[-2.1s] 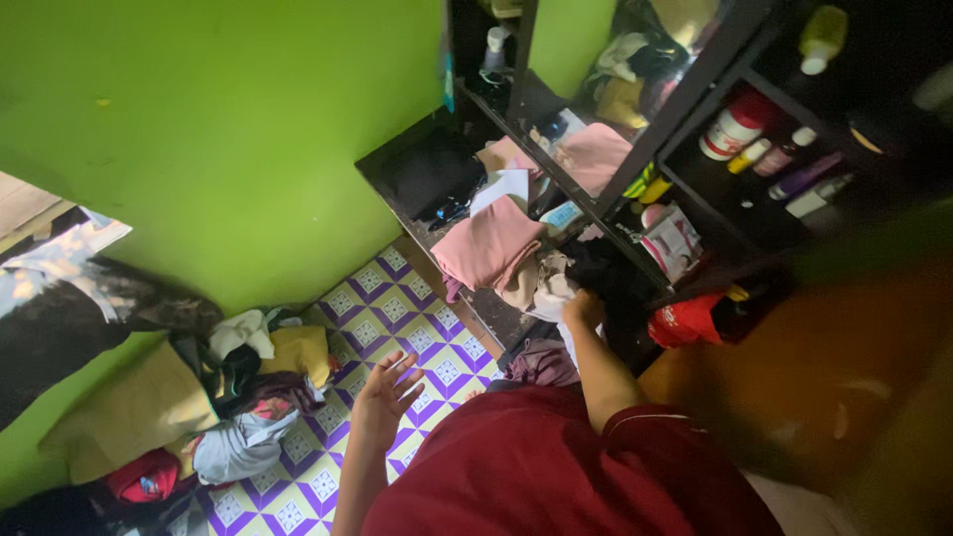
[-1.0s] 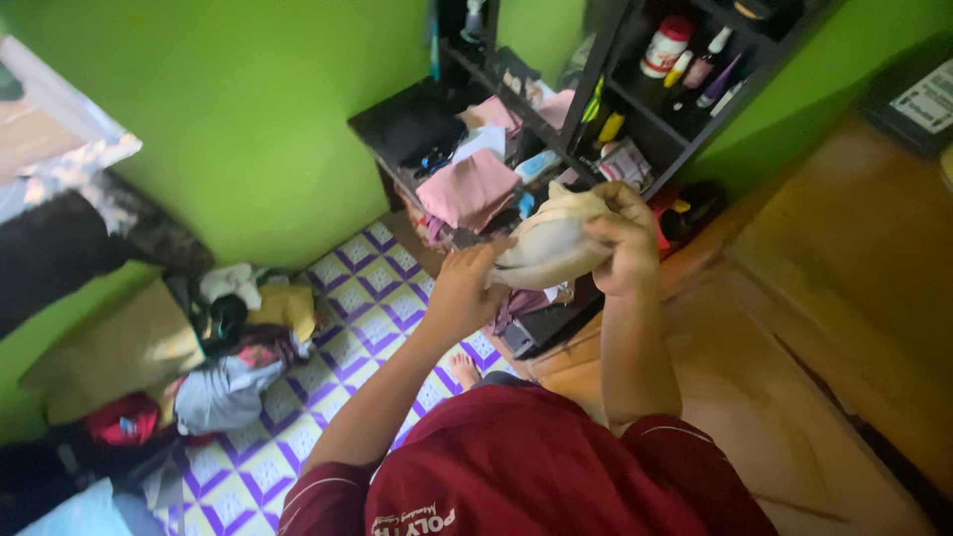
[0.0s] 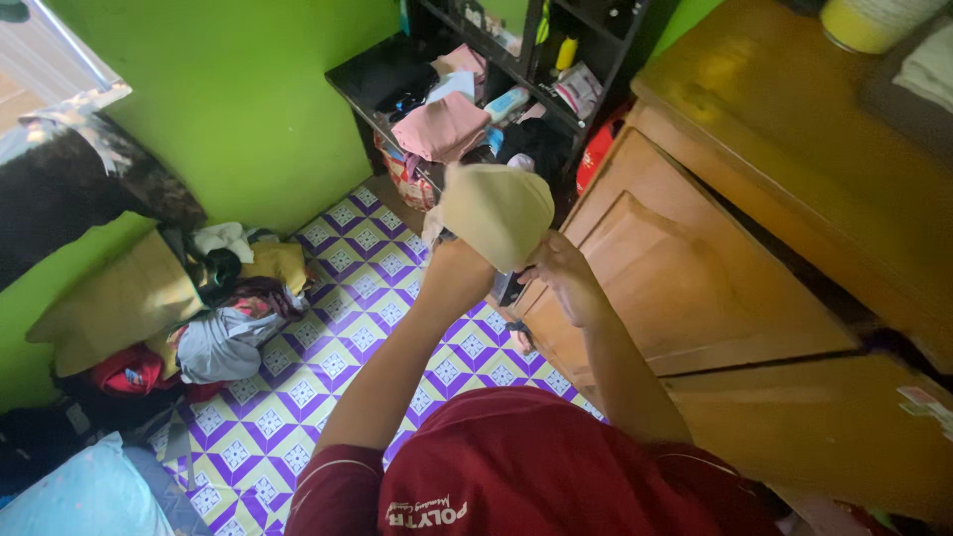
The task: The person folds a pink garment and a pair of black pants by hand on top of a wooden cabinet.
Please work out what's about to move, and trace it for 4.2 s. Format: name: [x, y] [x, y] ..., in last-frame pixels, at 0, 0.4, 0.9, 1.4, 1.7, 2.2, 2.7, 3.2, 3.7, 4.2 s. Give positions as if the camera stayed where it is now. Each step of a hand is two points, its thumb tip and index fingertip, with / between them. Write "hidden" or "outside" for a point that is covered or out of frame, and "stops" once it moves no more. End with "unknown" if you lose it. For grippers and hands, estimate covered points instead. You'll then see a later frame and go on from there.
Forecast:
beige bra: [494, 216] [567, 254] [691, 368] [714, 392] [744, 441] [807, 456] [738, 449] [731, 428] [750, 415] [669, 424]
left hand: [493, 258]/[503, 243] [563, 285]/[567, 270] [654, 330]/[676, 296] [779, 388]/[780, 370] [838, 452]/[879, 452] outside/[916, 470] [806, 533]/[824, 453] [805, 502]/[817, 440] [745, 504]/[750, 449] [683, 429]/[704, 430]
right hand: [540, 255]/[526, 235] [685, 265]/[630, 256] [839, 424]/[832, 389] [883, 488]/[888, 477] [803, 502]/[807, 454] [900, 512]/[932, 486] [833, 476]/[852, 473] [749, 482]/[766, 440] [793, 459]/[826, 442] [738, 504]/[779, 458]

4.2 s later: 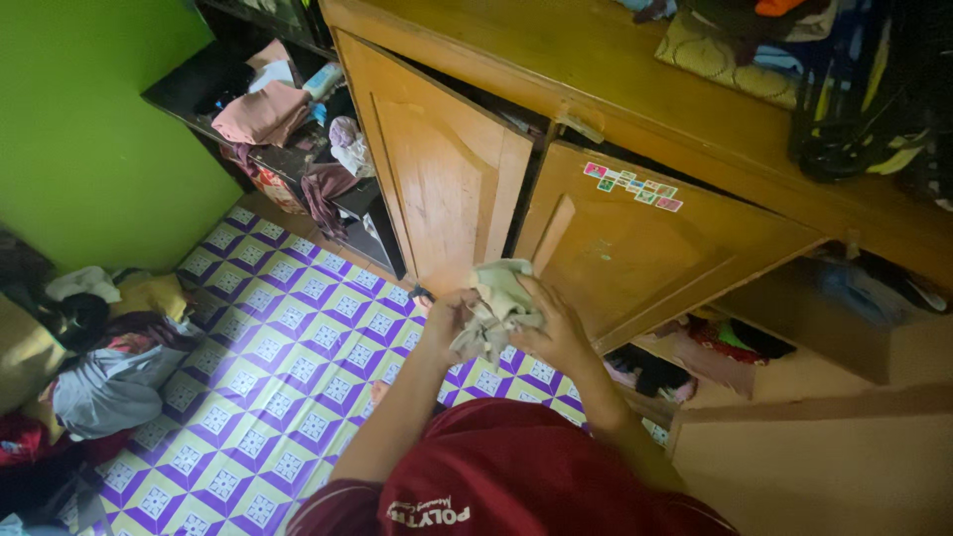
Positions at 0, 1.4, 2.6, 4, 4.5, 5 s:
beige bra: [499, 308] [721, 90] outside hidden hidden hidden
left hand: [474, 293]/[496, 290] [410, 308]/[429, 296] [293, 259]/[312, 254] [241, 274]/[258, 267] [204, 242]/[218, 236] [203, 217]/[215, 210]
right hand: [513, 331]/[521, 278] [669, 104]/[740, 48] outside [330, 156]/[334, 147] [362, 197]/[362, 167] [355, 192]/[373, 152]

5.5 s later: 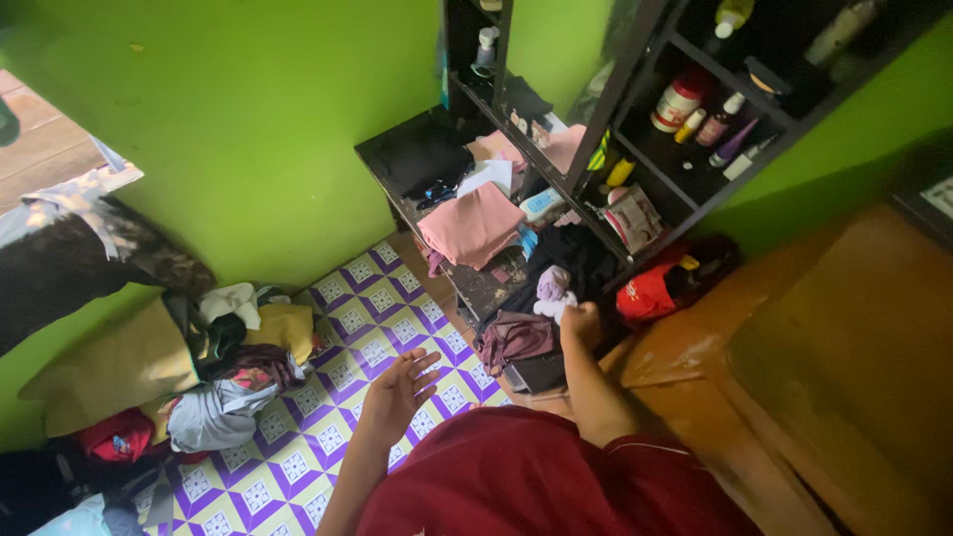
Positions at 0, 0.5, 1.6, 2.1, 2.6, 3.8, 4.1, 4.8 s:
white cloth garment: [554, 308] [551, 275] outside outside outside outside outside outside
left hand: [406, 360]/[420, 356] [475, 345]/[484, 328] [492, 508]/[537, 473] outside/[601, 505] outside outside outside outside
right hand: [574, 303]/[578, 304] [567, 300]/[581, 302] [675, 524]/[637, 471] outside outside outside outside outside

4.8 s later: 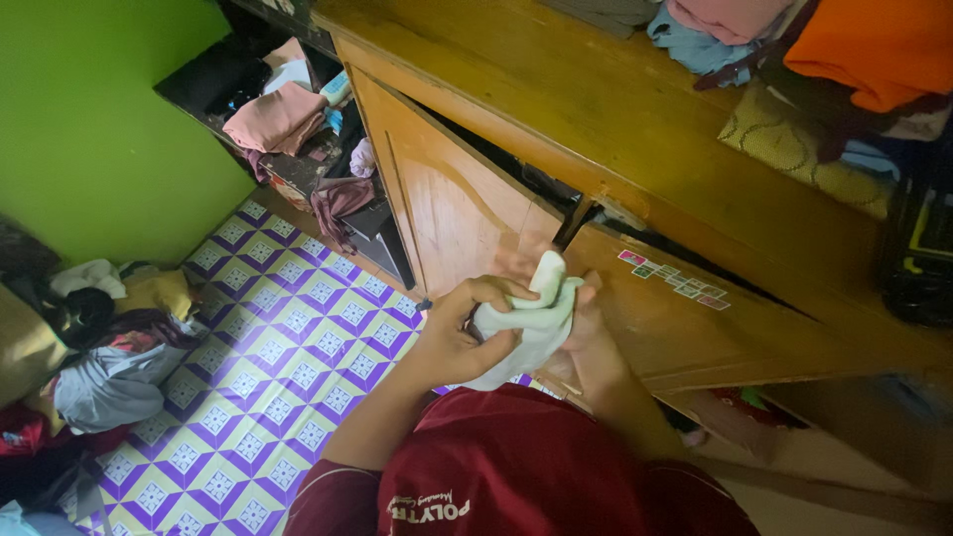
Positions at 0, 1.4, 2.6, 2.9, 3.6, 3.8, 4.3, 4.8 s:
white cloth garment: [529, 320] outside outside hidden hidden hidden hidden hidden
left hand: [515, 332]/[505, 308] [445, 248]/[450, 222] [414, 257]/[423, 238] [383, 277]/[390, 264] [314, 275]/[321, 271] [326, 263]/[333, 260] [350, 225]/[347, 223] [343, 205]/[344, 209]
right hand: [556, 286]/[524, 246] outside [730, 12]/outside [682, 37]/[706, 14] [444, 254]/[449, 236] [428, 264]/[430, 249] [402, 251]/[396, 245] [389, 225]/[388, 223]

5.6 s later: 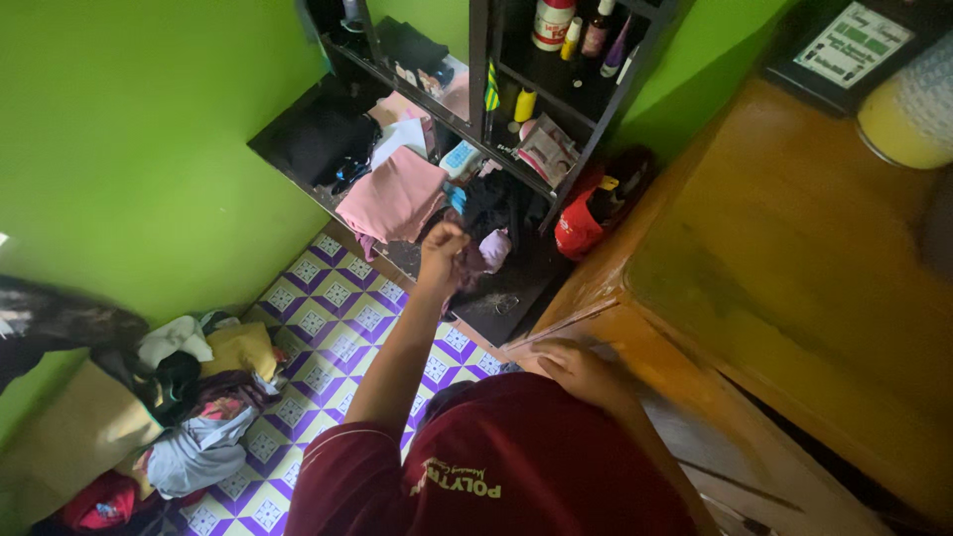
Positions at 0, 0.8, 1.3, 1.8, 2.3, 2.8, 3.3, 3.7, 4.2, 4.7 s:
mauve bra: [463, 265] [458, 310] [458, 317] [490, 324] [503, 319] [513, 324] [522, 302] [528, 309] stops
left hand: [465, 239]/[457, 239] [446, 264]/[437, 253] [397, 239]/[389, 205] [469, 320]/[465, 277] [482, 307]/[470, 280] [493, 316]/[477, 292] [494, 336]/[484, 324] [492, 336]/[492, 309] [488, 319]/[487, 270] [491, 309]/[469, 307]
right hand: [541, 360]/[532, 349] [469, 354]/[476, 290] [482, 346]/[461, 323] [500, 320]/[488, 276] [521, 292]/[510, 271] [530, 306]/[518, 260] [555, 290]/[542, 235] [554, 298]/[536, 237] [557, 316]/[538, 263] [559, 314]/[538, 256]

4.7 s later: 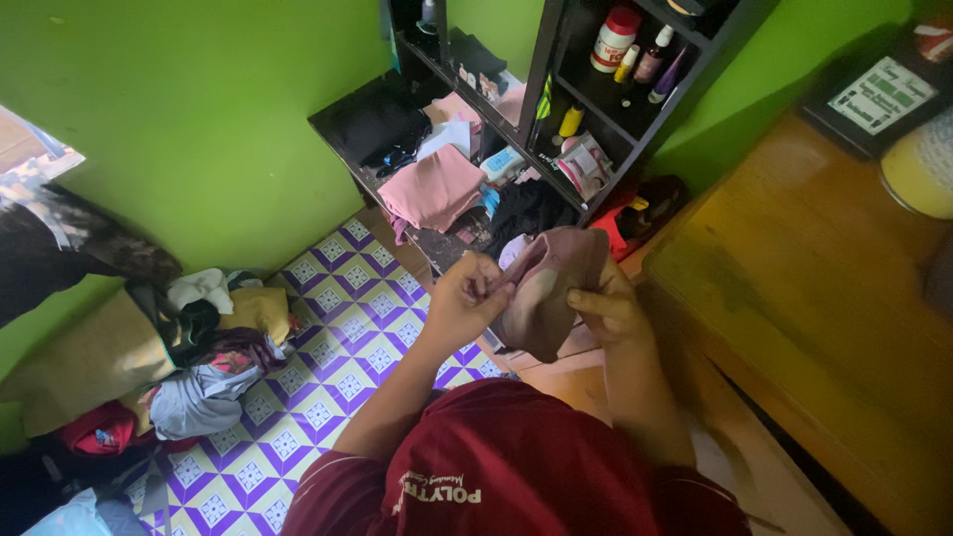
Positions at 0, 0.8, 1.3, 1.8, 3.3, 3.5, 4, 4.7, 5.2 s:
mauve bra: [549, 289] [534, 284] [513, 299] [503, 291] [476, 257] [476, 256] [503, 306] [538, 357] [573, 371]
left hand: [509, 287]/[489, 281] [510, 313]/[508, 303] [492, 305]/[484, 299] [484, 286]/[472, 277] [455, 253]/[465, 236] [455, 250]/[465, 234] [486, 279]/[501, 275] [525, 335]/[553, 352] [573, 363]/[598, 340]
right hand: [574, 299]/[561, 245] [552, 295]/[556, 230] [560, 254]/[572, 237] [540, 280]/[518, 259] [529, 268]/[512, 262] [540, 271]/[503, 266] [561, 302]/[513, 285] [558, 385]/[552, 340] [598, 400]/[602, 371]

